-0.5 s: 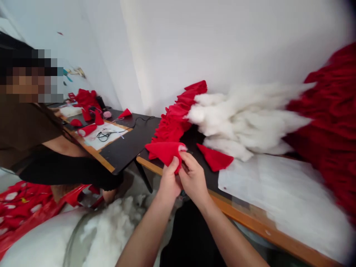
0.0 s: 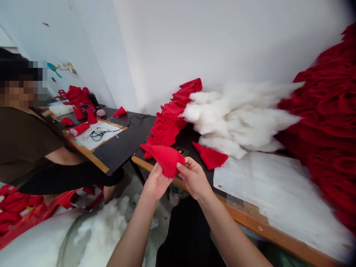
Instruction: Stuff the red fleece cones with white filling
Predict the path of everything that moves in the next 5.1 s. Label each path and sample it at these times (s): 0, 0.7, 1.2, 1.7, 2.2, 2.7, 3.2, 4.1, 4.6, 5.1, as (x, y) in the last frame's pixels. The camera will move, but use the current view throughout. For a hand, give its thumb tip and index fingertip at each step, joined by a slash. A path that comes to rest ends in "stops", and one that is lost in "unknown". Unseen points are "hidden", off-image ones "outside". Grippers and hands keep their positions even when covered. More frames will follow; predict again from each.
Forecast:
red fleece cone: (167, 159) (141, 146) (130, 126) stops
red fleece cone: (211, 156) (211, 156) (211, 156) (211, 156) (211, 156) (230, 169) (215, 159) (220, 165) (214, 161) (214, 161)
tuft of white filling: hidden hidden hidden hidden (221, 144) (221, 144) (219, 141) (255, 147) (263, 161) (250, 155)
left hand: (162, 163)/(166, 157) (149, 153)/(143, 139) (138, 127)/(131, 124) (134, 133)/(125, 133) (130, 141)/(123, 136) (226, 168)/(234, 164) (214, 149)/(218, 146) (244, 153)/(241, 152) (258, 153)/(256, 148) unknown
right hand: (177, 163)/(181, 164) (147, 149)/(152, 149) (153, 149)/(154, 153) (167, 166)/(166, 172) (224, 159)/(230, 155) (238, 163)/(238, 158) (231, 149)/(224, 145) (267, 158)/(264, 149) (260, 176)/(269, 153) (260, 163)/(255, 154)

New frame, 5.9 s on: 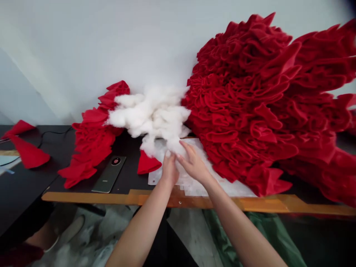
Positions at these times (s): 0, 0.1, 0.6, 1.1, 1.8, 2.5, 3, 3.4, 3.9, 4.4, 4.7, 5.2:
red fleece cone: (147, 163) (147, 163) (152, 161) (158, 164) (166, 163) (176, 156) (146, 157) (137, 163) (137, 163) (137, 163) (139, 162) (145, 163)
tuft of white filling: (175, 148) (172, 148) (187, 167) (159, 179) (185, 190) (186, 187) (175, 174) (178, 163) (179, 160) (195, 162) (194, 167) (185, 177)
left hand: (177, 150)/(178, 147) (171, 150)/(178, 148) (155, 171)/(155, 158) (157, 166)/(161, 161) (184, 174)/(188, 168) (181, 171)/(182, 166) (139, 146)/(142, 146) (170, 160)/(160, 150) (170, 155)/(168, 152) (154, 143)/(146, 135) (142, 171)/(139, 158) (142, 162)/(144, 160)
right hand: (176, 152)/(178, 141) (172, 159)/(175, 144) (184, 166)/(184, 161) (169, 184)/(158, 173) (175, 169)/(173, 175) (179, 169)/(177, 162) (176, 172)/(173, 165) (180, 164)/(179, 154) (178, 157)/(179, 158) (193, 156)/(193, 154) (189, 160)/(188, 158) unknown

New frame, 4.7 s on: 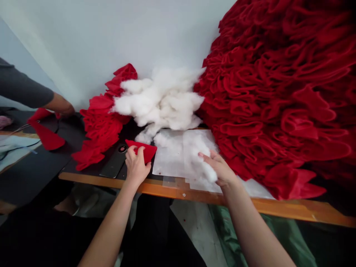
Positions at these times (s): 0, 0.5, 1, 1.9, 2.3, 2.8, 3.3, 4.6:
red fleece cone: (144, 151) (150, 153) (163, 154) (176, 158) (176, 155) (161, 164) (169, 167) (171, 170)
tuft of white filling: (202, 161) (190, 170) (178, 180) (183, 175) (190, 168) (175, 174) hidden hidden
left hand: (147, 160)/(144, 148) (147, 152)/(149, 150) (169, 168)/(175, 165) (178, 166)/(181, 165) (183, 170)/(182, 168) (156, 150)/(160, 148) (160, 150)/(166, 146) (163, 150)/(165, 141)

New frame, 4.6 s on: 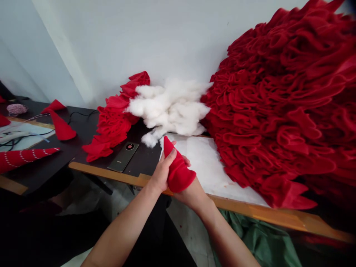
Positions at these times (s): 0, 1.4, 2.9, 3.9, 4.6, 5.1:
red fleece cone: (177, 168) (164, 158) (154, 148) (159, 151) (176, 150) (176, 152)
tuft of white filling: hidden (173, 165) (156, 149) (172, 156) (175, 156) (180, 157)
left hand: (174, 148)/(174, 142) (155, 147)/(161, 144) (143, 137)/(152, 139) (150, 141)/(159, 139) (171, 149)/(166, 145) (169, 155)/(169, 151)
right hand: (168, 179)/(166, 163) (180, 173)/(175, 167) (180, 160)/(177, 154) (175, 158)/(172, 147) (185, 152)/(178, 151) (190, 162)/(188, 155)

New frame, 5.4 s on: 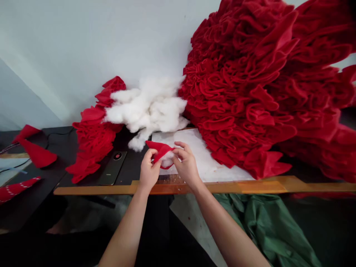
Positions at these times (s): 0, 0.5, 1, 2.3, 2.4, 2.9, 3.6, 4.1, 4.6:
red fleece cone: (161, 152) (160, 157) (163, 159) (162, 161) (162, 160) (159, 154) (163, 154) (162, 155) (159, 154)
tuft of white filling: (167, 158) (162, 159) (164, 165) (164, 170) (164, 171) hidden hidden hidden hidden
left hand: (159, 159)/(159, 156) (156, 158)/(156, 157) (161, 161)/(159, 156) (160, 166)/(157, 162) (158, 165)/(159, 164) (153, 165)/(154, 167) (158, 169)/(153, 159) (156, 167)/(159, 164) (154, 167)/(156, 166)
right hand: (174, 156)/(169, 155) (169, 157)/(164, 155) (171, 158)/(168, 153) (168, 165)/(169, 159) (168, 166)/(169, 159) (171, 166)/(167, 157) (173, 166)/(166, 163) (171, 166)/(166, 156) (171, 165)/(169, 158)

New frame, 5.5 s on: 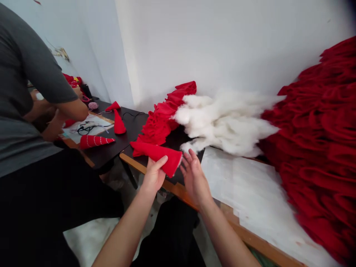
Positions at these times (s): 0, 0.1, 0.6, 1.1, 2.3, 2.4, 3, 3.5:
red fleece cone: (161, 156) (166, 158) (181, 158) (187, 155) (193, 164) (191, 163) (193, 162) (196, 165)
left hand: (168, 155)/(161, 147) (172, 157)/(162, 147) (189, 170)/(177, 146) (195, 153)/(188, 146) (187, 149)/(186, 146) stops
right hand: (192, 157)/(187, 149) (193, 156)/(185, 150) (193, 159)/(183, 157) (203, 164)/(194, 166) (197, 176)/(199, 163) (192, 176)/(192, 164) (194, 179)/(195, 167) (205, 180)/(202, 165)

